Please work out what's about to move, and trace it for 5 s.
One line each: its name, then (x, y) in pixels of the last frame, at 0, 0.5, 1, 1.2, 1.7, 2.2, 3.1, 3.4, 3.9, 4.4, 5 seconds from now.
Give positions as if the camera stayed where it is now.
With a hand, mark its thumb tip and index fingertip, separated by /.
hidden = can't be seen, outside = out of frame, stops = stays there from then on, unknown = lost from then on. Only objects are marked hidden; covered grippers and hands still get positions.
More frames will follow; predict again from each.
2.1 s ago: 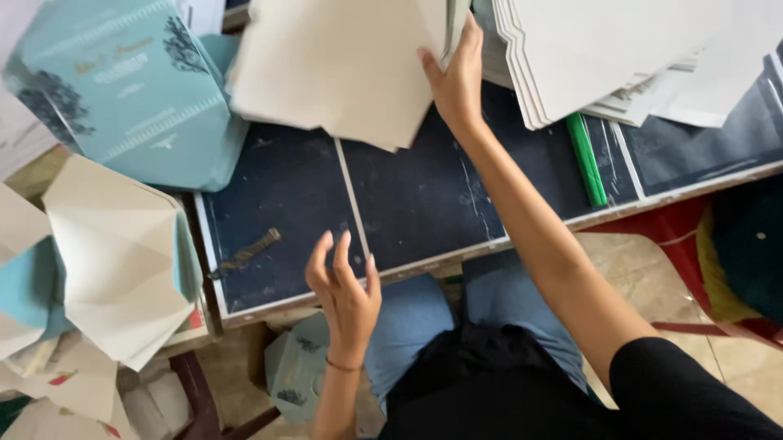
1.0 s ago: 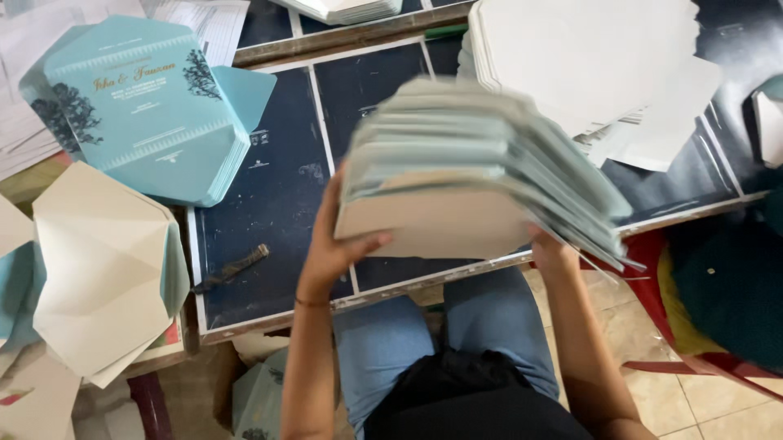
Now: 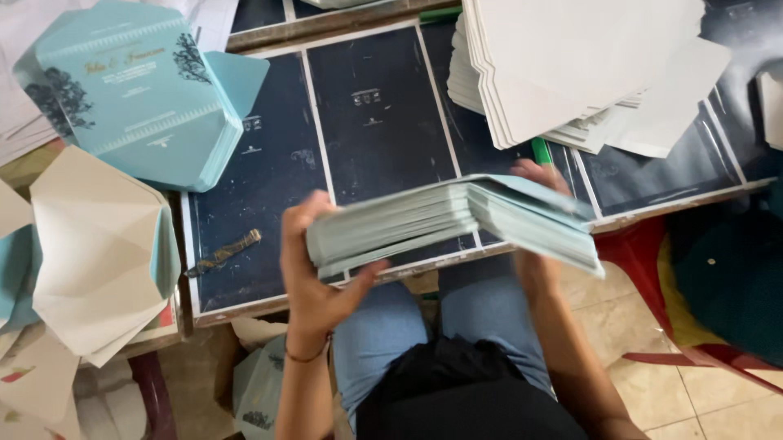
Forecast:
stack of white and blue envelope blanks: (447, 222) (441, 249) (442, 225) (444, 216) (453, 217) (453, 223) (419, 241) (412, 249) stops
left hand: (387, 269)/(318, 205) (379, 269)/(328, 207) (379, 257)/(330, 204) (372, 251)/(334, 216) (379, 257)/(334, 209) (366, 261)/(333, 240) (405, 340)/(412, 376) (434, 302)/(442, 283) (418, 271)/(426, 253) (422, 277)/(427, 252) (423, 274)/(439, 226)
right hand: (521, 238)/(533, 198) (508, 232)/(521, 194) (504, 220)/(522, 178) (511, 219)/(547, 173) (512, 236)/(513, 206) (517, 231)/(518, 221) (421, 188)/(441, 175) (414, 196)/(433, 175) (468, 197)/(478, 164) (442, 214)/(451, 196) (469, 197)/(472, 160)

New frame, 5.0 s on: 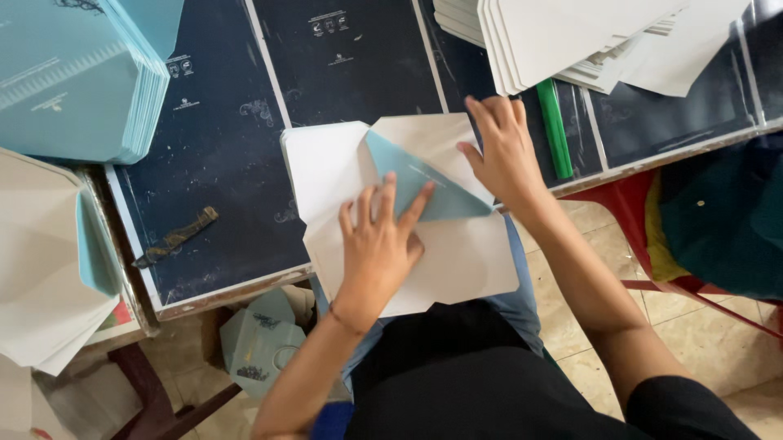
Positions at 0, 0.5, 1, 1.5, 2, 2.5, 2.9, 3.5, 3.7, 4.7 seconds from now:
stack of white and blue envelope blanks: (398, 213) (395, 221) (392, 218) (395, 222) (388, 223) (392, 223) (393, 225) (388, 222) (392, 229) (402, 219)
left hand: (414, 243)/(432, 192) (424, 243)/(414, 213) (418, 244)/(402, 202) (420, 209)/(434, 196) (396, 247)/(406, 226) (411, 209)/(437, 187) (413, 218)/(417, 213) (402, 261)/(405, 244) (404, 234)/(407, 223) (406, 229)/(394, 195)
right hand: (463, 151)/(469, 107) (460, 151)/(470, 121) (404, 255)/(393, 186) (460, 154)/(468, 117) (401, 238)/(416, 186) (461, 159)/(470, 108) (457, 159)/(468, 120) (405, 265)/(388, 190) (431, 235)/(406, 160) outside

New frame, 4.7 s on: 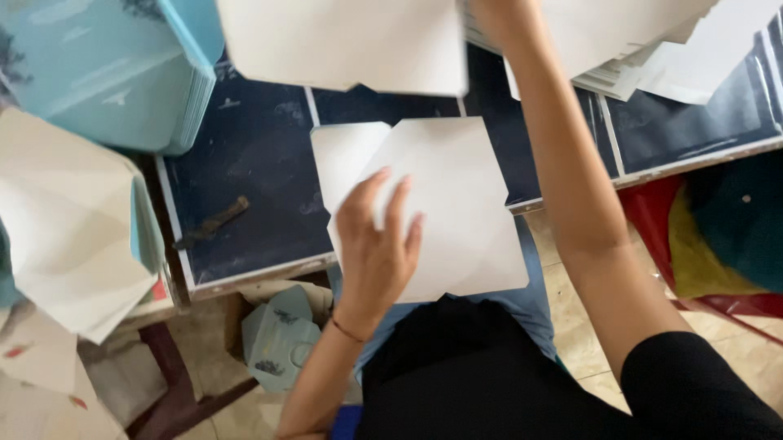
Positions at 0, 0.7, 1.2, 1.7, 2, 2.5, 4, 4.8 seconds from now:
left hand: (419, 218)/(410, 185) (446, 247)/(445, 217) (444, 244)/(412, 195) (426, 199)/(445, 195) (420, 233)/(436, 208) (426, 240)/(426, 206) (425, 207)/(456, 182) (414, 237)/(427, 213)
right hand: outside (471, 159)/(479, 128) (420, 259)/(412, 176) (475, 160)/(486, 122) (473, 157)/(479, 134) (426, 234)/(418, 173) (475, 153)/(447, 125) (446, 175)/(458, 149)

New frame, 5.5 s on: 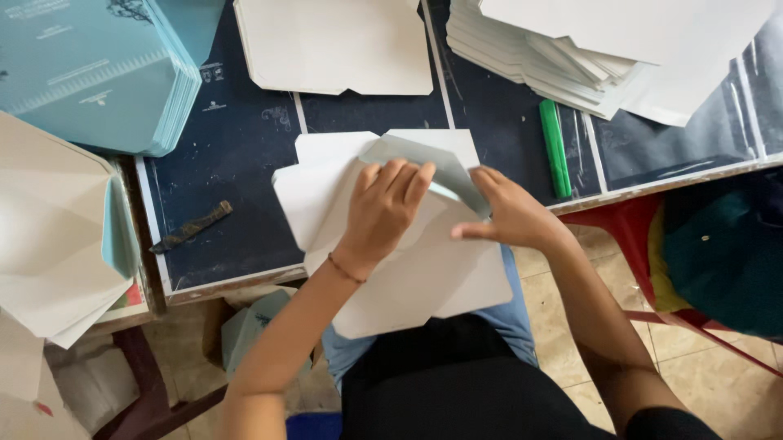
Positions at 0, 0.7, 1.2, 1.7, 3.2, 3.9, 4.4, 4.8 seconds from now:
stack of white and blue envelope blanks: (398, 226) (407, 240) (401, 213) (400, 213) (390, 225) (395, 149) (364, 82) (338, 26)
batch of creased envelope blanks: hidden (347, 101) (340, 48) (340, 48) (340, 48) (340, 48) hidden hidden
left hand: (427, 187)/(434, 175) (334, 253)/(304, 254) (431, 255)/(427, 227) (432, 254)/(429, 224) (411, 257)/(410, 233) (424, 158)/(443, 149) (320, 246)/(304, 225) (334, 218)/(318, 195)
right hand: (454, 241)/(462, 179) (505, 30)/(522, 15) (470, 164)/(474, 131) (435, 193)/(448, 165) (392, 251)/(395, 181) (482, 138)/(487, 132) unknown

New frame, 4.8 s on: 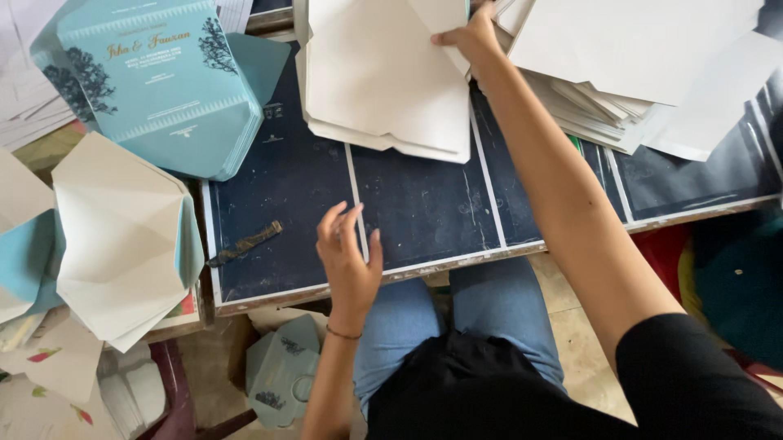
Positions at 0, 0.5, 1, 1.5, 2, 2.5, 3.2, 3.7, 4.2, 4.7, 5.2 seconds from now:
stack of white and blue envelope blanks: (385, 73) (394, 154) (435, 190) (447, 231) (454, 214) (446, 207) (436, 201) (419, 238) (407, 246) stops
left hand: (376, 237)/(363, 215) (353, 175)/(310, 134) (359, 232)/(342, 179) (351, 244)/(340, 191) (391, 218)/(343, 175) (366, 250)/(370, 221) (380, 226)/(345, 208) (402, 351)/(412, 371) (462, 287)/(451, 250) (468, 289)/(440, 234) (457, 279)/(438, 225)
right hand: (421, 35)/outside (478, 166)/(495, 124) (510, 198)/(531, 164) (514, 207)/(540, 144) (544, 210)/(547, 166) (536, 202)/(539, 190) (531, 195)/(536, 181) (460, 181)/(491, 172) (495, 171)/(510, 141) (480, 196)/(481, 173) (440, 235)/(438, 199)

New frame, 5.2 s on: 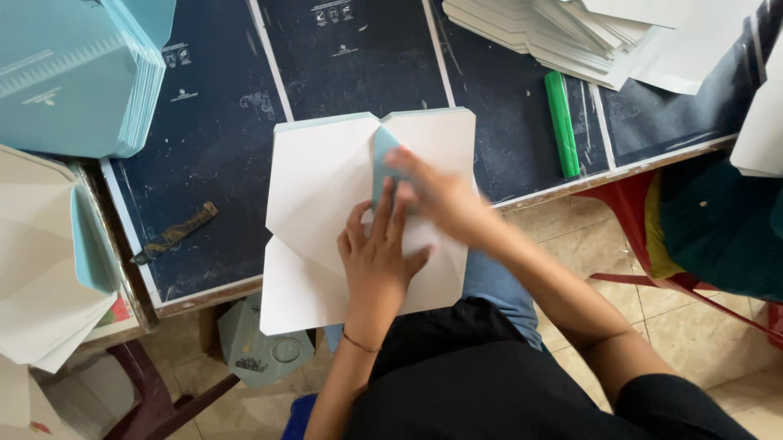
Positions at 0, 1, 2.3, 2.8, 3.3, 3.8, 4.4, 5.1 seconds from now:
stack of white and blue envelope blanks: (369, 218) (364, 232) (369, 215) (369, 218) (368, 216) (362, 225) (363, 231) (359, 201)
left hand: (427, 249)/(402, 193) (407, 243)/(403, 226) (438, 241)/(433, 202) (439, 242)/(408, 195) (414, 238)/(410, 189) (400, 236)/(407, 207) (441, 257)/(406, 224) (387, 240)/(340, 216)
right hand: (406, 201)/(400, 159) (374, 241)/(382, 190) (459, 148)/(476, 112) (432, 172)/(431, 152) (417, 181)/(413, 149) (457, 153)/(474, 121) (374, 242)/(387, 173) (455, 159)/(470, 130)

